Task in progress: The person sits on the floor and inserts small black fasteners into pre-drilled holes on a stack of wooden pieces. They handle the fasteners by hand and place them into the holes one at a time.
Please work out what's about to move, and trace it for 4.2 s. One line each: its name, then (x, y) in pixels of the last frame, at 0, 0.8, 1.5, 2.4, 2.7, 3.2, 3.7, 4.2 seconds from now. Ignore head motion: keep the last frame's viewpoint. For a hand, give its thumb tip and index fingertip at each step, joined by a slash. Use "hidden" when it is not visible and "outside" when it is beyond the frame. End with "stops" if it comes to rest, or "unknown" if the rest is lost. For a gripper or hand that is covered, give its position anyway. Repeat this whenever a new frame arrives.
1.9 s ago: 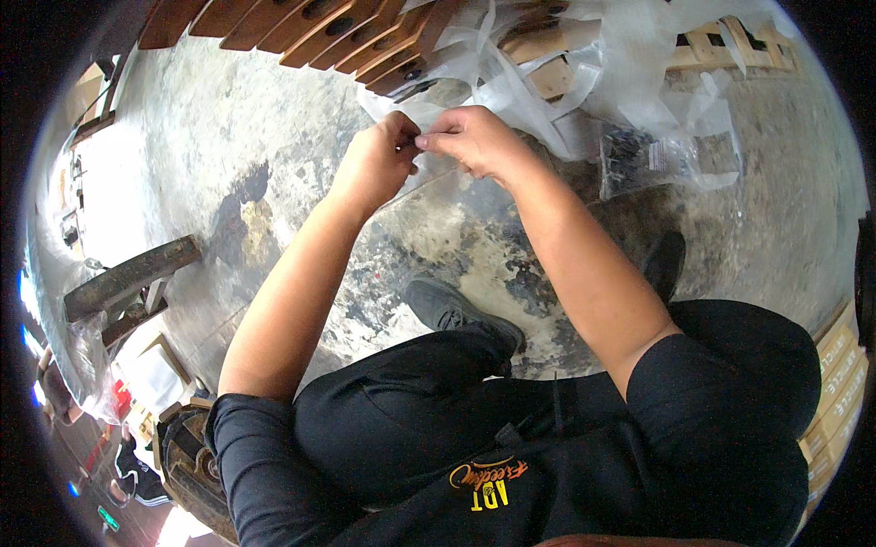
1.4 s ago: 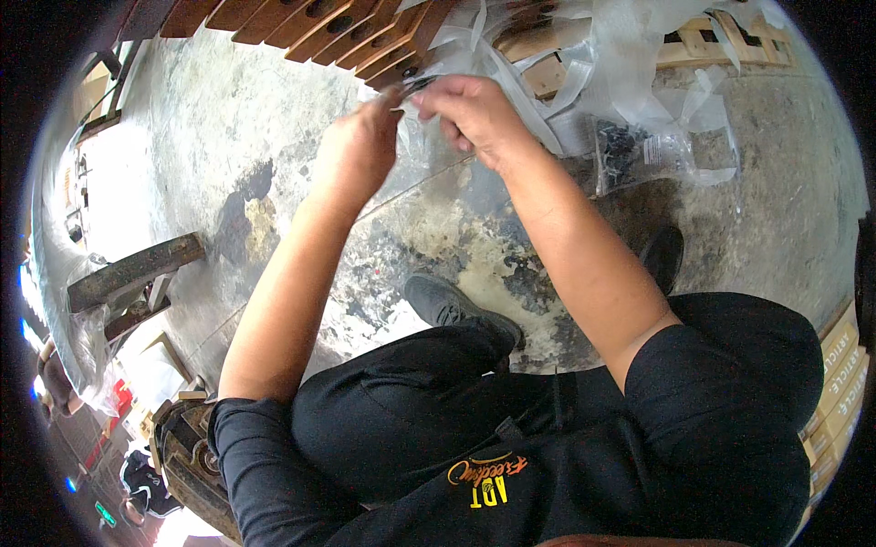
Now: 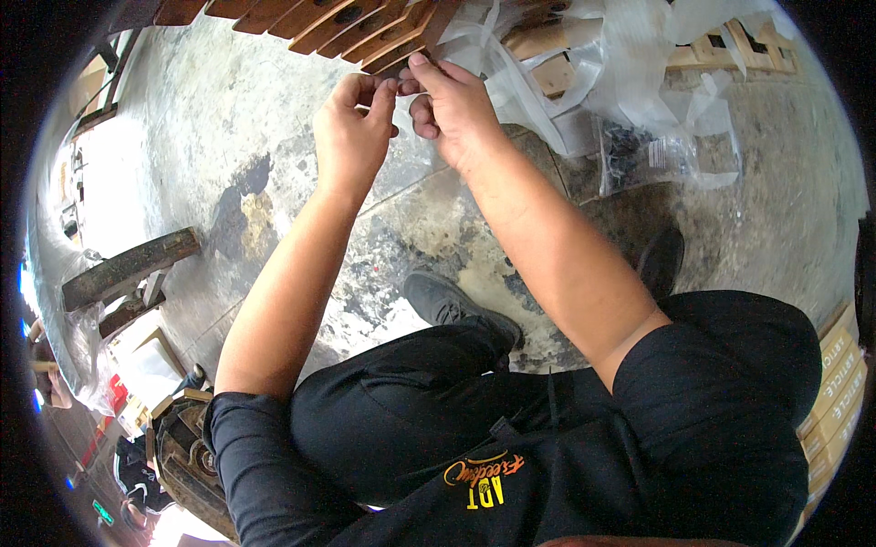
left hand: (392, 81)/(387, 90) (379, 82)/(383, 97) (375, 86)/(383, 97) (374, 86)/(384, 99) (374, 87)/(383, 99) (361, 77)/(359, 80) (364, 74)/(365, 79) (367, 74)/(366, 82)

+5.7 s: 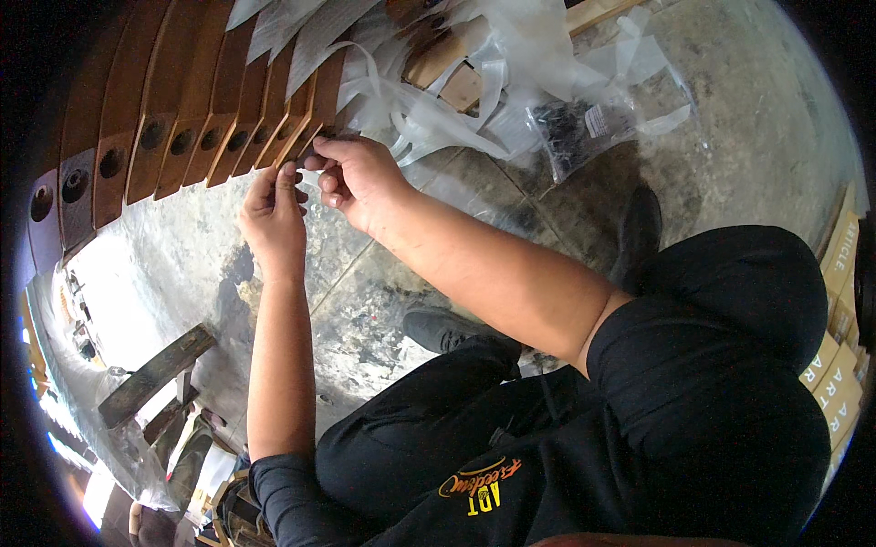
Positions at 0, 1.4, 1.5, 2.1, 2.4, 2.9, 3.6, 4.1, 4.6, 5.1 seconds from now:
clear plastic bag of black fasteners: (580, 131) (573, 137) (578, 133) (597, 110) (569, 101) (561, 104) stops
handful of black fasteners: hidden hidden hidden hidden hidden (624, 93) (500, 57) (405, 114) (249, 288) (262, 246)
small black threaded fastener: hidden hidden hidden hidden hidden hidden hidden hidden (215, 213) (244, 172)
left hand: (288, 166)/(294, 168) (552, 137)/(531, 137) (554, 135)/(537, 136) (591, 95)/(584, 105) (558, 86)/(551, 96) (518, 100)/(499, 110) (454, 41)/(487, 12) (379, 78)/(401, 81) (209, 237)/(240, 238) (230, 190)/(246, 187)
right hand: (332, 124)/(318, 147) (594, 125)/(596, 129) (599, 124)/(602, 128) (591, 92)/(580, 88) (576, 80)/(566, 86) (595, 71)/(601, 76) (488, 78)/(476, 58) (400, 26)/(398, 17) (226, 243)/(189, 216) (261, 185)/(246, 151)

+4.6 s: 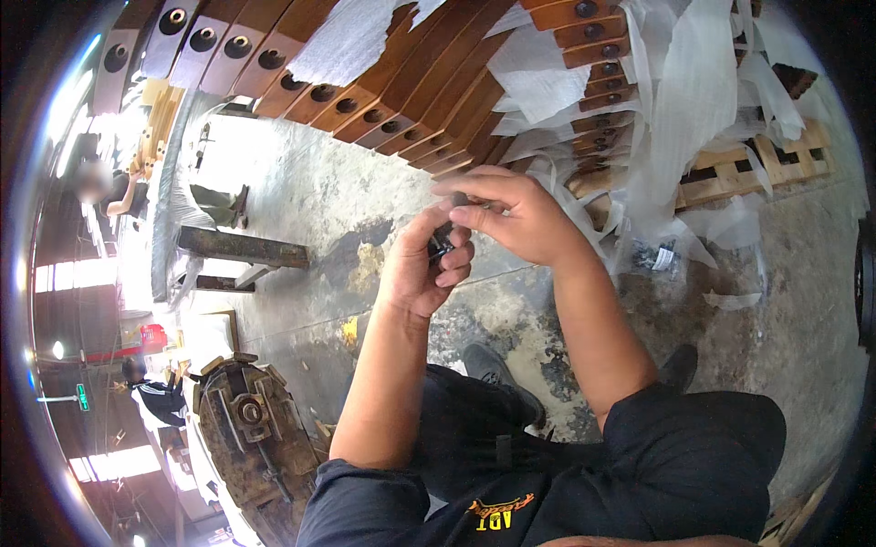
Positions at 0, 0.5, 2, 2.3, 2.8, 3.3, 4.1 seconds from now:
small black threaded fastener: (458, 201) (471, 190) (506, 187) (524, 177) (500, 189) stops
left hand: (438, 206)/(451, 218) (455, 191)/(461, 195) (462, 202)/(458, 201) (475, 203)/(471, 191) (474, 201)/(475, 192) (478, 203)/(480, 206) (496, 201)/(498, 196)
right hand: (457, 216)/(443, 191) (476, 203)/(477, 181) (513, 183)/(509, 189) (529, 177)/(524, 181) (507, 187)/(499, 194) (501, 192)/(495, 202) (500, 191)/(503, 191)

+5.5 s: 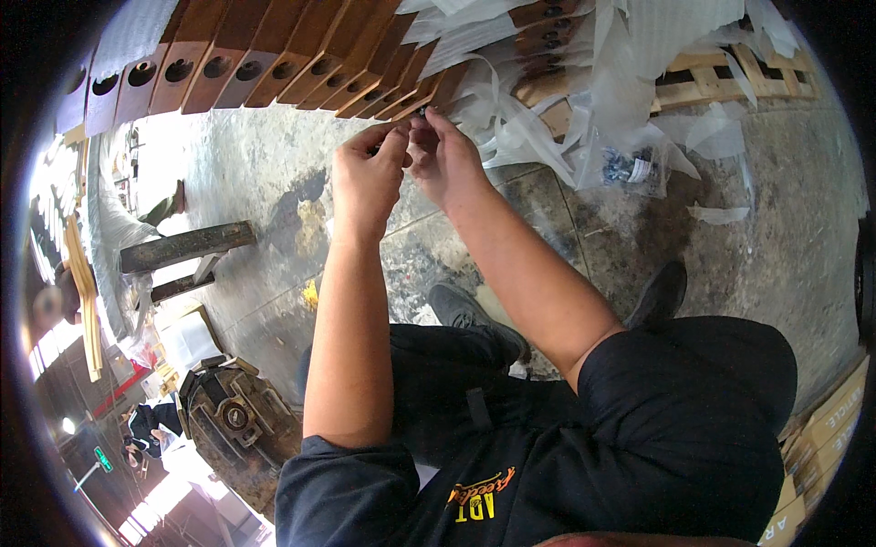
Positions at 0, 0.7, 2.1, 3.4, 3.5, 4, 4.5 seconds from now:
handful of black fasteners: hidden hidden (348, 151) (355, 145) (346, 155) (348, 152) (389, 156)
left hand: (400, 126)/(407, 130) (401, 122)/(408, 126) (338, 115)/(357, 114) (338, 114)/(354, 114) (335, 120)/(350, 121) (335, 117)/(345, 120) (375, 124)/(383, 122)

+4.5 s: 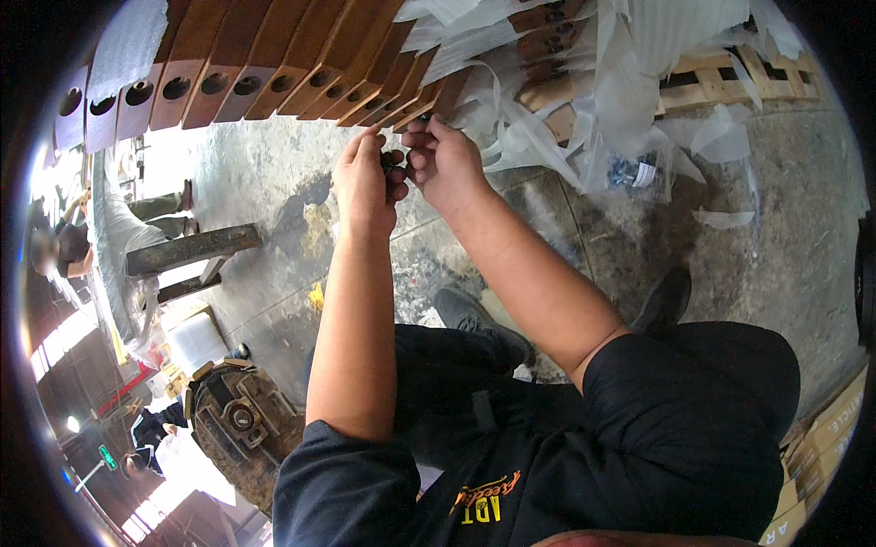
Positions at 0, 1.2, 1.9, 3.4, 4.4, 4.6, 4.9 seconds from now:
handful of black fasteners: (390, 165) (388, 160) hidden (362, 154) (378, 178) (384, 166) (371, 171)
small black threaded fastener: hidden hidden hidden hidden (378, 129) (413, 110) (398, 123)
left hand: (375, 134)/(384, 131) (380, 130)/(390, 142) (381, 131)/(389, 149) (346, 123)/(375, 123) (371, 129)/(392, 155) (382, 128)/(395, 145) (370, 138)/(386, 142)
right hand: (430, 115)/(414, 124) (433, 93)/(434, 110) (417, 122)/(431, 120) (431, 112)/(415, 119) (385, 137)/(392, 131) (408, 114)/(413, 116) (402, 121)/(402, 131)

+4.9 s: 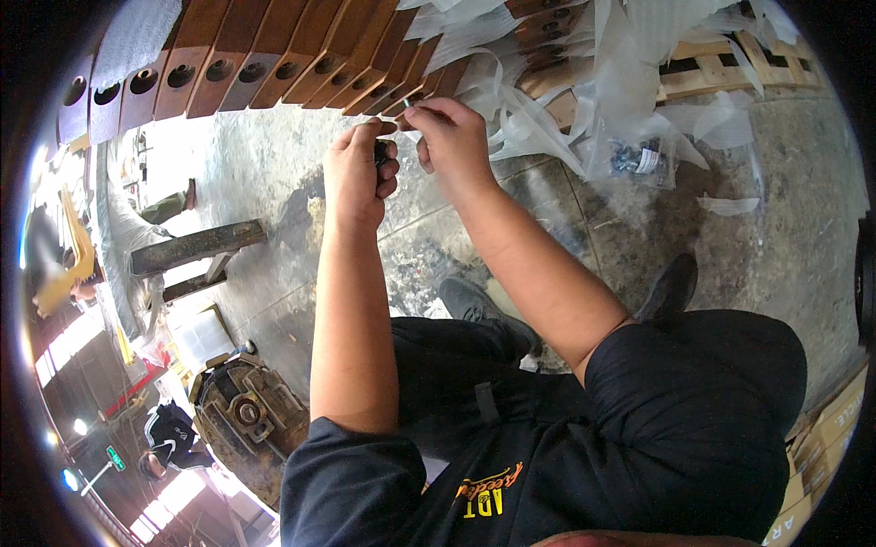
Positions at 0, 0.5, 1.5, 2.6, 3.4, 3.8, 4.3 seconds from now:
handful of black fasteners: (381, 153) (389, 150) (404, 148) (378, 144) (368, 155) stops
left hand: (380, 120)/(395, 124) (384, 117)/(400, 125) (397, 116)/(415, 113) (373, 115)/(391, 111) (362, 123)/(381, 121) stops
right hand: (412, 103)/(412, 113) (429, 87)/(430, 94) (429, 91)/(428, 93) (429, 87)/(413, 105) (431, 99)/(415, 110) (427, 92)/(415, 102) (430, 92)/(412, 103)

